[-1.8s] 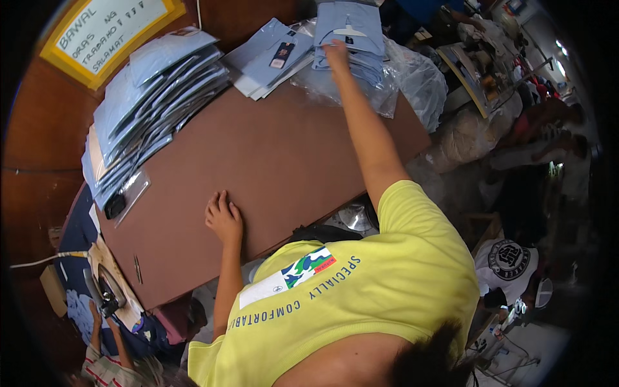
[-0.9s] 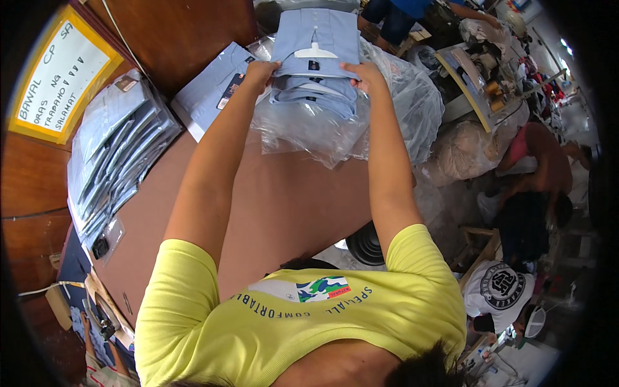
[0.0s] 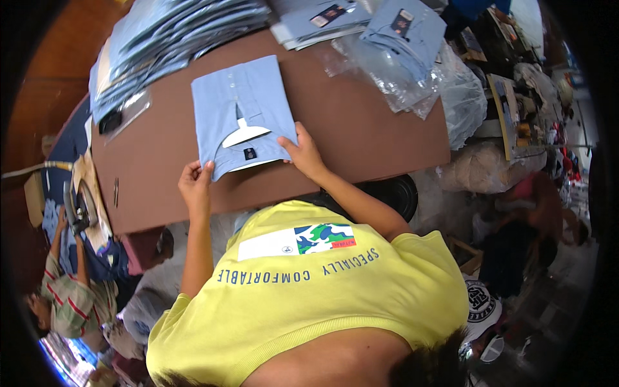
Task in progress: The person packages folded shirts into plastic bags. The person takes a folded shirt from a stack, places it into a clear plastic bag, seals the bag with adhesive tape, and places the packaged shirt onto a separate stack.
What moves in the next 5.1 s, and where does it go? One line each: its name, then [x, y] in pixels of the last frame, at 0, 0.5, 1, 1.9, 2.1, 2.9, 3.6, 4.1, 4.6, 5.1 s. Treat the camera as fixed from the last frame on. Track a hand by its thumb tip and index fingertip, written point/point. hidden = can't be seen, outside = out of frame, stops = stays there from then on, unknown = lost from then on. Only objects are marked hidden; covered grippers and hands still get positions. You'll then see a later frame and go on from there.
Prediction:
folded light blue shirt: [244, 114] [221, 145] [221, 145] [226, 140] stops
small metal thread snips: [116, 192] [114, 205] [158, 186] [221, 201] [220, 203] [215, 202] [205, 196] [146, 169] [152, 177] [152, 177]
clear plastic bag: hidden hidden hidden hidden hidden hidden hidden hidden [324, 68] [320, 121]
left hand: [209, 162]/[205, 159] [131, 181]/[120, 182] [175, 169]/[174, 166] [213, 193]/[211, 190] [215, 201]/[212, 198] [217, 204]/[215, 201] [205, 183]/[210, 177] [151, 159]/[135, 161] [265, 106]/[258, 79] [240, 110]/[250, 94]
right hand: [278, 139]/[284, 132] [291, 149]/[301, 139] [248, 186]/[247, 171] [230, 196]/[230, 184] [232, 198]/[230, 188] [229, 197]/[227, 190] [213, 202]/[197, 181] [333, 90]/[336, 82] [322, 95]/[318, 88] [382, 70]/[372, 71]

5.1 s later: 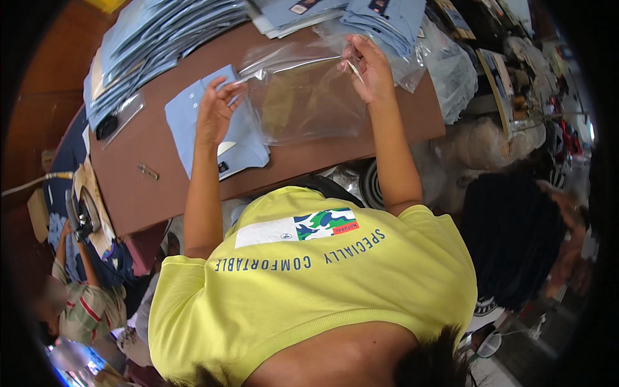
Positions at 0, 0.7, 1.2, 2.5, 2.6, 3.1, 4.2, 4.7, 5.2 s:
clear plastic bag: [302, 95] [213, 117] [196, 130] [207, 123] [208, 123] [204, 121] [214, 148] [222, 136] [207, 136]
left hand: [224, 94]/[233, 78] [178, 125]/[168, 103] [205, 167]/[216, 145] [206, 162]/[200, 157] [206, 161]/[200, 157] [197, 157]/[195, 156] [148, 171]/[151, 168] [201, 136]/[191, 131] [152, 143]/[155, 145]
right hand: [357, 39]/[348, 41] [246, 91]/[248, 72] [246, 114]/[223, 102] [265, 145]/[258, 143] [265, 145]/[258, 143] [262, 147]/[258, 144] [287, 134]/[282, 130] [289, 139]/[282, 134] [299, 133]/[293, 126]

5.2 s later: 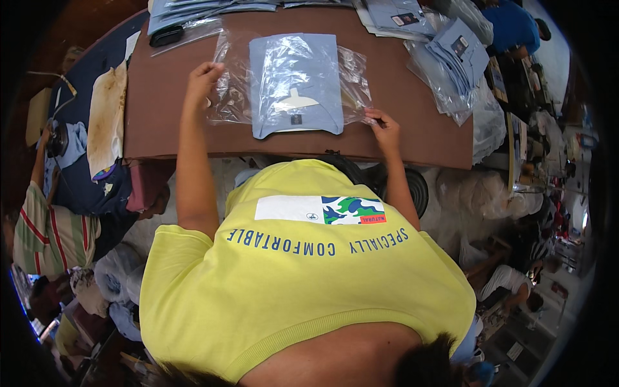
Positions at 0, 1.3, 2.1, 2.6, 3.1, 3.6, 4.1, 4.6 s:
clear plastic bag: [288, 85] [304, 124] outside [302, 9] [303, 17] [305, 31] [297, 31] [290, 50]
left hand: [225, 66]/[225, 70] [331, 87]/[355, 72] [282, 25]/outside [260, 43]/[259, 36] [257, 49]/[258, 42] [254, 53]/[253, 51] [247, 57]/[249, 52] [250, 82]/[246, 79]
right hand: [369, 121]/[366, 113] [287, 56]/[276, 71] outside [333, 32]/[334, 24] [329, 45]/[330, 37] [333, 64]/[339, 51] [331, 66]/[332, 55] [337, 84]/[334, 74]

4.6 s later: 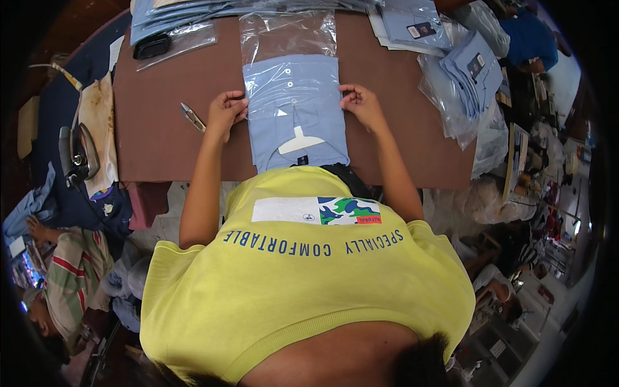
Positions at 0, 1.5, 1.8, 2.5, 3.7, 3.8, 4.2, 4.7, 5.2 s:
folded light blue shirt: [295, 114] [294, 119] [293, 123] [291, 129] [293, 128] [293, 125] [289, 111] [291, 105] [292, 99]
clear plastic bag: [290, 63] [288, 87] [286, 88] [286, 101] [290, 105] [289, 104] [287, 99] stops
left hand: [247, 101]/[242, 95] [265, 139]/[252, 114] [273, 143]/[272, 128] [268, 120]/[265, 112] [277, 155]/[277, 140] [277, 163]/[278, 144] [272, 162]/[276, 146] [268, 150]/[271, 144] [266, 147]/[268, 144]
right hand: [341, 103]/[339, 90] [320, 150]/[315, 142] [314, 142]/[305, 130] [298, 166]/[296, 163] [313, 155]/[321, 131] [328, 158]/[333, 127] [329, 151]/[322, 126] [333, 141]/[328, 138] [330, 141]/[324, 138]

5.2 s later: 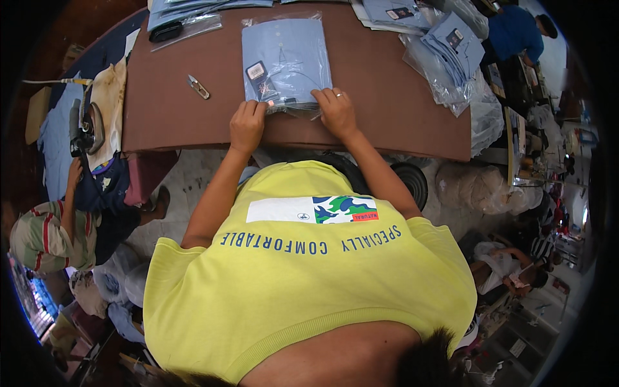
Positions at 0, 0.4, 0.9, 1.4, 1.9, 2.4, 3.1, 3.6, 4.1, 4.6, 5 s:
left hand: [264, 109]/[265, 105] [262, 100]/[265, 94] [268, 102]/[266, 93] [268, 98]/[265, 90] [261, 83]/[258, 82] [263, 93]/[261, 92] [262, 106]/[260, 106] [267, 104]/[265, 103] [273, 82]/[272, 77] [280, 90]/[282, 74] [271, 92]/[272, 72]
right hand: [323, 103]/[317, 99] [321, 97]/[317, 89] [296, 133]/[286, 125] [303, 99]/[299, 89] [286, 120]/[278, 112] [274, 102]/[267, 86] [297, 131]/[289, 119] [285, 109]/[279, 87] [284, 117]/[272, 100] [302, 140]/[295, 131] [329, 100]/[334, 89]

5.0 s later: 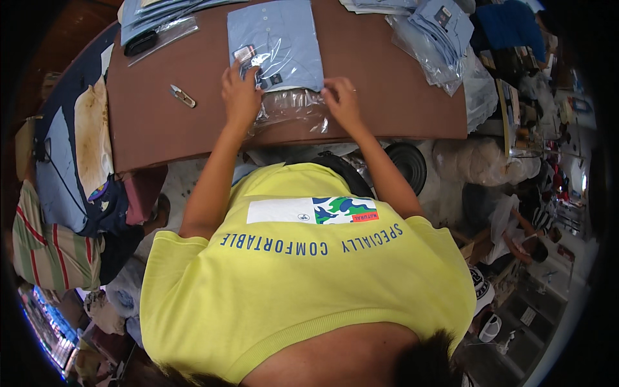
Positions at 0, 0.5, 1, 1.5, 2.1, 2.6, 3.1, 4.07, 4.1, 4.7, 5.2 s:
folded light blue shirt: [275, 45] [303, 30] [301, 44] [292, 47] [296, 54] [296, 54] [290, 69] [284, 61] [285, 60] [279, 55] [282, 107]
clear plastic bag: [277, 59] [305, 43] [299, 58] [293, 61] [297, 74] [298, 73] [291, 83] [285, 62] [286, 62] [281, 54] [282, 107]
left hand: [259, 90]/[258, 69] [293, 82]/[288, 63] [247, 94]/[259, 103] [256, 125]/[254, 126] [312, 85]/[320, 64] [273, 140]/[284, 99] [247, 145]/[260, 126] [249, 77]/[240, 83] [250, 78]/[241, 84] [246, 79]/[255, 62] [247, 170]/[255, 134]
right hand: [320, 92]/[324, 79] [301, 44]/[311, 29] [290, 87]/[277, 69] [293, 90]/[286, 75] [313, 136]/[307, 129] [344, 152]/[333, 134] [339, 137]/[327, 119] [331, 66]/[335, 71] [331, 65]/[335, 70] [334, 56]/[335, 53] [346, 136]/[325, 114]

